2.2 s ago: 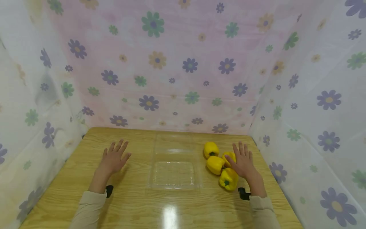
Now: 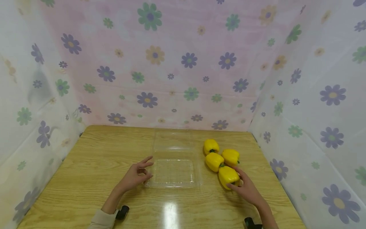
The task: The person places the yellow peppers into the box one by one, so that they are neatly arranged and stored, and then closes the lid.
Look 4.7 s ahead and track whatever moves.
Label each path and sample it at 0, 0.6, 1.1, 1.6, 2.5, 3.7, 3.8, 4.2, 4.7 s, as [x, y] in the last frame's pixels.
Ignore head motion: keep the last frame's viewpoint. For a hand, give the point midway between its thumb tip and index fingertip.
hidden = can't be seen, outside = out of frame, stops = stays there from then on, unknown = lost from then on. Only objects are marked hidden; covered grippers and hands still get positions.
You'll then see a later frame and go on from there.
yellow bell pepper: [229, 177] [230, 176] [231, 175] [230, 177] [233, 173] [222, 176] [220, 176] [216, 176] [212, 175]
right hand: [234, 175] [236, 175] [236, 174] [236, 176] [240, 175] [230, 178] [228, 177] [225, 177] [221, 176]

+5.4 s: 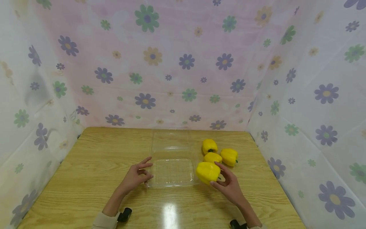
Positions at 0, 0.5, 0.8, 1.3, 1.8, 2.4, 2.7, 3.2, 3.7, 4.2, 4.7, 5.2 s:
yellow bell pepper: [208, 172] [202, 170] [194, 169] [182, 168] [174, 167] [166, 165] [164, 165] [163, 165] [163, 164] stops
right hand: [216, 173] [210, 170] [202, 169] [189, 167] [180, 166] [171, 163] [169, 163] [168, 162] [169, 162] stops

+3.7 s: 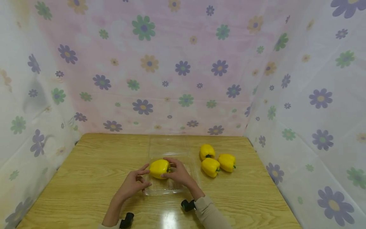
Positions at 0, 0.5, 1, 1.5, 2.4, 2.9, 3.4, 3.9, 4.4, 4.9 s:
right hand: [165, 167] [165, 167] [165, 166] [166, 165] [168, 165] [186, 159] [208, 156] [215, 163] [212, 168] [211, 169]

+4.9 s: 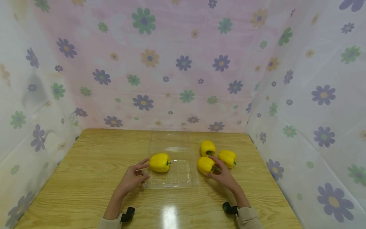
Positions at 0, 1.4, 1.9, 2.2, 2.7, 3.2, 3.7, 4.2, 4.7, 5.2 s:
yellow bell pepper: [206, 166] [206, 163] [207, 161] [206, 161] [203, 162] [198, 163] [192, 163] [184, 163] [179, 163] [178, 163]
right hand: [211, 165] [212, 162] [213, 161] [212, 161] [210, 162] [205, 162] [198, 163] [189, 162] [184, 162] [183, 162]

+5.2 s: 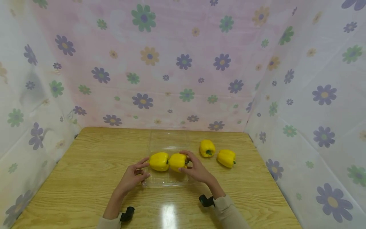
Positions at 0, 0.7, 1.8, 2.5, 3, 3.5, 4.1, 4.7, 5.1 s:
right hand: [183, 161] [181, 161] [183, 161] [185, 159] [192, 159] [204, 163] [214, 173] [237, 160] [239, 158]

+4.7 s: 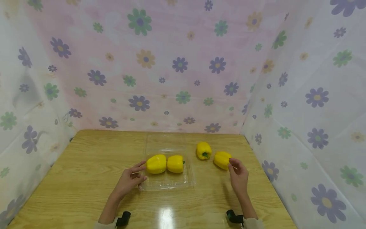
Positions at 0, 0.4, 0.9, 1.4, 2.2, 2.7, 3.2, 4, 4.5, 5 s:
yellow bell pepper: [222, 160] [222, 160] [223, 160] [222, 160] [221, 160] [222, 160] [225, 161] [226, 157] [223, 159] [214, 161]
right hand: [233, 162] [235, 159] [234, 160] [231, 159] [229, 159] [228, 157] [232, 159] [233, 158] [230, 159] [221, 161]

